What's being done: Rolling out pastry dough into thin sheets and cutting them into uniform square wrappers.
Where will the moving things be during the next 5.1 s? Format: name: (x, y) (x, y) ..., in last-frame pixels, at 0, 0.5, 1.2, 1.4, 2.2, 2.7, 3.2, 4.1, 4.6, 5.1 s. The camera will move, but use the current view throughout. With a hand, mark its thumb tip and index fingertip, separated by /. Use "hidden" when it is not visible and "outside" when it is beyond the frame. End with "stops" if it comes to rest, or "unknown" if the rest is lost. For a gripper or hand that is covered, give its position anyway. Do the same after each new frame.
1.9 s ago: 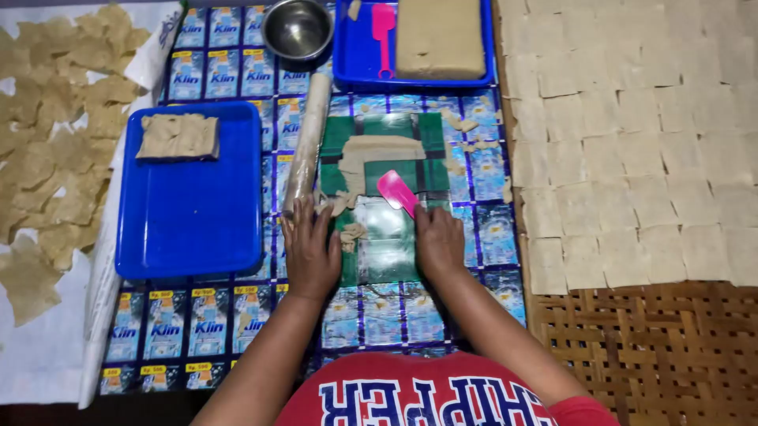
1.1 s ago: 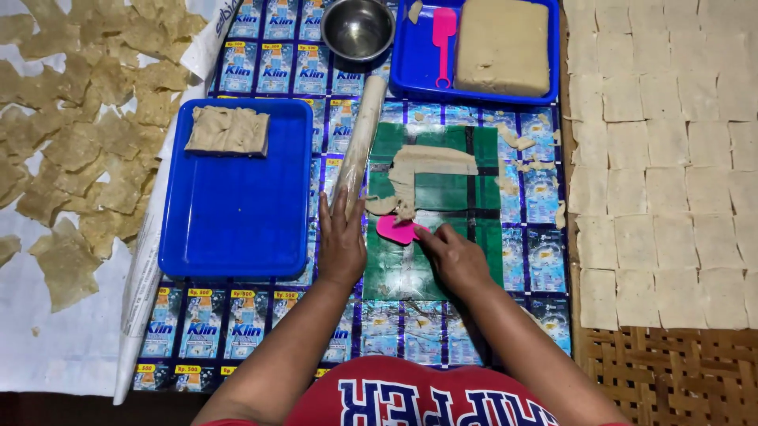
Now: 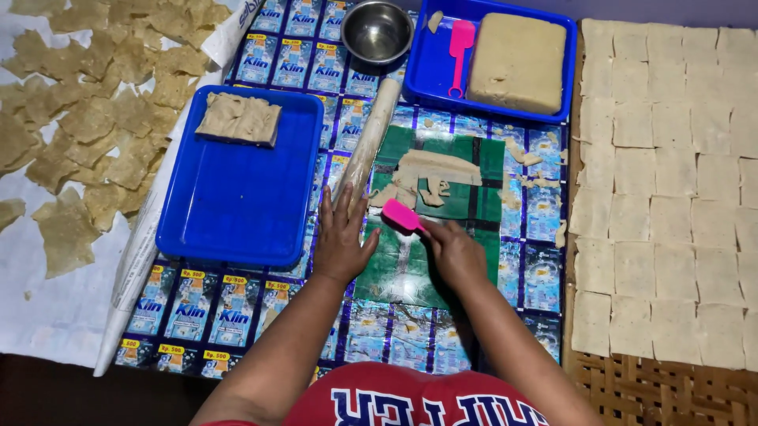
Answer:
pink plastic spatula: (417, 226) (441, 190) (424, 177) (448, 190) (509, 181) (481, 172) (489, 195) (539, 211) stops
plastic-wrapped rolling pin: (368, 144) (368, 144) (368, 144) (368, 144) (368, 144) (368, 144) (368, 144) (449, 177) stops
thin sheet of dough: (434, 169) (429, 170) (448, 170) (441, 168) (444, 165) (456, 171) (442, 176) (448, 186) stops
left hand: (379, 230)/(367, 199) (378, 231)/(368, 199) (379, 230)/(370, 196) (378, 229)/(371, 196) (370, 231)/(383, 207) (429, 160)/(437, 147) (419, 181)/(433, 171) (428, 190)/(439, 160) (429, 147)/(417, 153) (427, 148)/(418, 147)
right hand: (428, 237)/(419, 225) (447, 201)/(443, 188) (425, 191)/(431, 172) (457, 193)/(452, 183) (523, 188)/(515, 178) (505, 167)/(491, 160) (504, 198)/(493, 186) (486, 153)/(498, 158) (488, 153)/(492, 161) (490, 157)/(497, 159)

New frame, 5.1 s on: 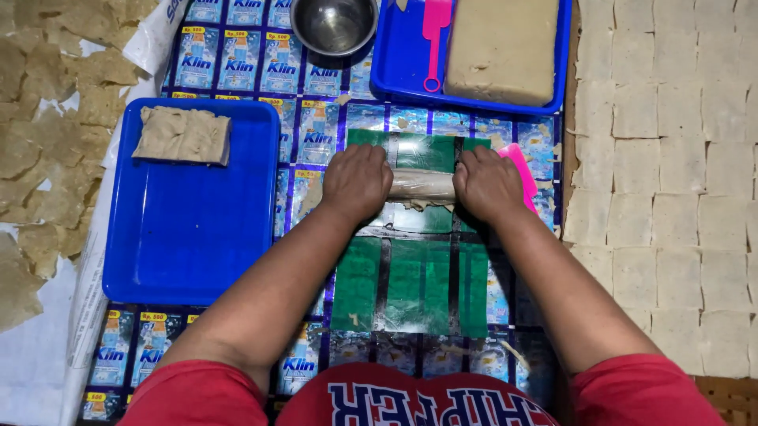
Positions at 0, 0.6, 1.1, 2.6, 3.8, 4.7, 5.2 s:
plastic-wrapped rolling pin: (419, 186) (416, 213) (412, 234) (397, 221) (396, 190) (390, 204) (395, 183)
thin sheet of dough: (419, 202) (414, 194) (422, 211) (395, 201) (397, 225) (390, 184) (397, 218)
left hand: (387, 166)/(378, 165) (378, 193)/(377, 160) (391, 215)/(383, 180) (363, 205)/(355, 169) (350, 139)/(339, 104) (351, 188)/(344, 159) (350, 140)/(337, 102)
right hand: (459, 168)/(467, 167) (455, 186)/(459, 147) (437, 270)/(444, 230) (427, 204)/(436, 170) (434, 137)/(440, 104) (420, 189)/(442, 157) (425, 136)/(444, 99)

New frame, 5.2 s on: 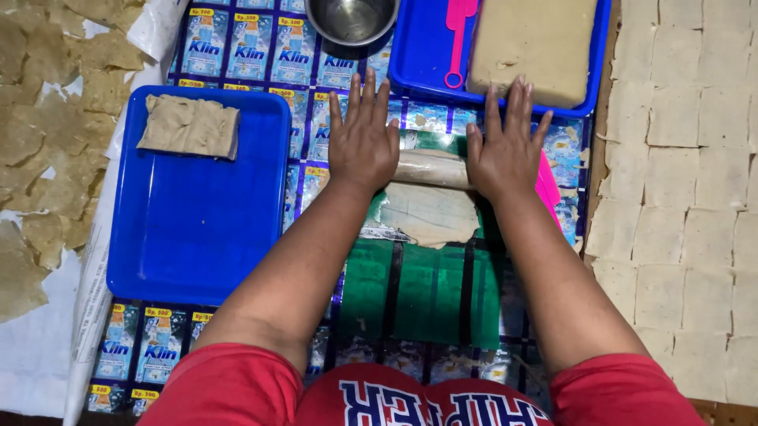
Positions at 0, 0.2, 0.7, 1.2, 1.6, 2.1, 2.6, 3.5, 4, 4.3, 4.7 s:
pink plastic spatula: (550, 195) (550, 195) (550, 195) (543, 189) (490, 266) (535, 231) (536, 238) (536, 238) (527, 239) (526, 244) (512, 244)
plastic-wrapped rolling pin: (430, 170) (424, 182) (416, 231) (355, 181) (334, 192) (355, 167) (416, 199) (415, 259) (334, 190) (325, 188) (331, 184)
thin sheet of dough: (430, 207) (424, 205) (430, 193) (430, 193) (430, 193) (430, 193) (420, 170) (424, 205) stops
left hand: (392, 124)/(381, 82) (391, 157)/(384, 123) (387, 239)/(377, 202) (355, 238)/(331, 211) (347, 261)/(327, 226) (340, 227)/(319, 188) (391, 223)/(388, 186) (381, 269)/(382, 238) (338, 244)/(332, 217) (324, 252)/(327, 233) (324, 252)/(334, 239)
right hand: (472, 124)/(495, 85) (460, 169)/(490, 134) (470, 252)/(473, 228) (542, 209)/(548, 199) (486, 277)/(500, 272) (520, 233)/(547, 224) (454, 167)/(457, 140) (474, 253)/(473, 231) (504, 234)/(498, 216) (511, 245)/(501, 239) (484, 243)/(487, 237)

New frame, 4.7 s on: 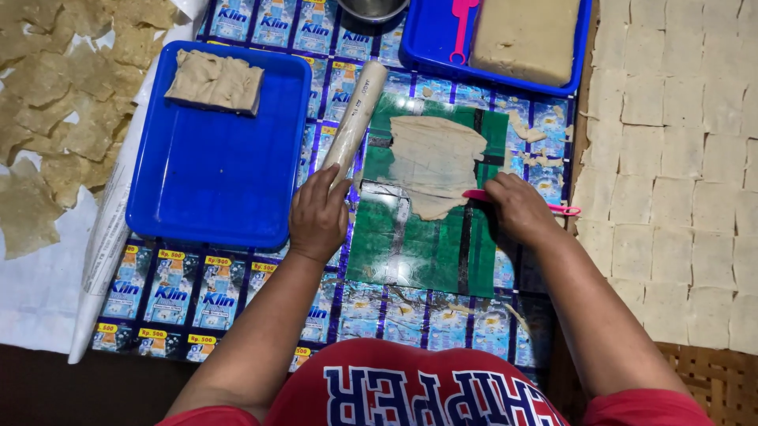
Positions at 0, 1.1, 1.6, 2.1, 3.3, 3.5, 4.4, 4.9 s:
pink plastic spatula: (512, 201) (443, 192) (457, 244) (393, 270) (468, 231) (468, 225) (549, 180) (533, 174)
right hand: (486, 200)/(489, 195) (417, 193)/(418, 191) (455, 220)/(460, 225) (377, 261)/(376, 258) (469, 210)/(479, 212) (470, 203)/(481, 203) (529, 164)/(530, 161) (506, 170)/(510, 170)

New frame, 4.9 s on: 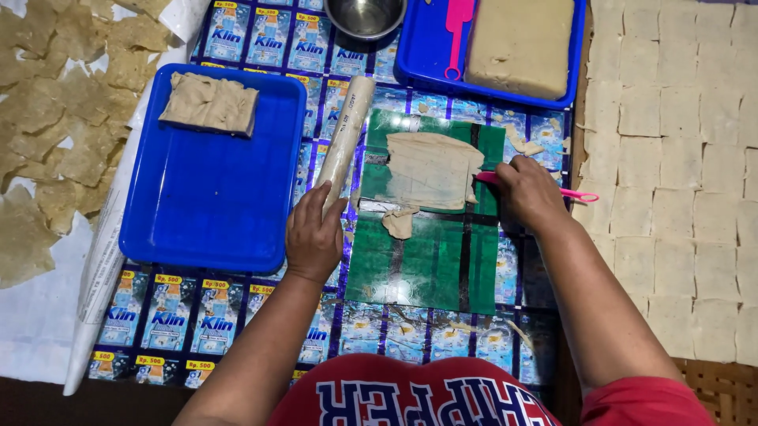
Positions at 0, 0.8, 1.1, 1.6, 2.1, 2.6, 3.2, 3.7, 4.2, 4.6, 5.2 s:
pink plastic spatula: (525, 186) (515, 177) (496, 173) (450, 170) (395, 251) (411, 257) (408, 246) (413, 217) (486, 219) (498, 216) (505, 203)
plastic-wrapped rolling pin: (343, 144) (334, 141) (330, 139) (329, 141) (328, 143) (325, 144) (326, 141) (327, 139) (324, 141) (325, 147) (326, 156)
crumpled dough scrap: (399, 222) (399, 222) (399, 222) (399, 222) (372, 236) (365, 245) stops
right hand: (499, 182)/(503, 182) (490, 172)/(483, 170) (469, 192)/(461, 165) (422, 168)/(419, 163) (393, 246)/(398, 245) (414, 230)/(424, 227) (411, 222)/(423, 215) (415, 188)/(426, 184) (501, 255)/(493, 233) (508, 244)/(496, 225) (512, 220)/(511, 223)

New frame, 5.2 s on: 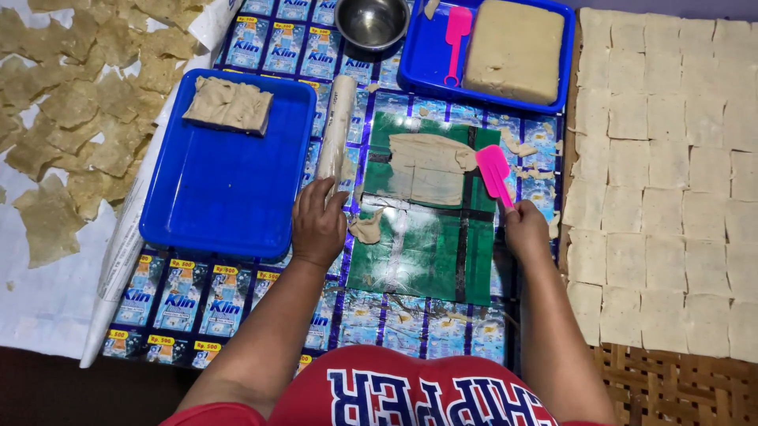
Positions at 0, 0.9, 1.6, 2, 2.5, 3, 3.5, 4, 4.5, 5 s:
pink plastic spatula: (502, 193) (456, 219) (464, 234) (461, 243) (461, 243) (461, 243) (461, 243) (461, 243) (452, 243) (427, 228)
plastic-wrapped rolling pin: (334, 143) (341, 163) stops
square dough wrapper: (436, 187) (438, 188) (407, 183) (486, 263) (543, 365) (572, 394) (577, 398) (585, 384) stops
crumpled dough scrap: (367, 227) (367, 227) (367, 227) (367, 227) (367, 227) (367, 227) (367, 227) (367, 227) (367, 227) (401, 184)
left hand: (336, 204)/(347, 195) (409, 189)/(420, 182) (400, 172)/(400, 166) (482, 254)/(484, 240) (539, 348)/(540, 337) (575, 374)/(585, 363) (578, 373)/(578, 363) (527, 326)/(537, 320) (366, 251)/(364, 227) (349, 240)/(350, 208)
right hand: (510, 210)/(510, 214) (457, 240)/(455, 242) (458, 270)/(473, 250) (550, 285)/(514, 278) (596, 406)/(580, 400) outside outside (551, 369)/(559, 355) (456, 270)/(462, 240) (437, 246)/(435, 236)

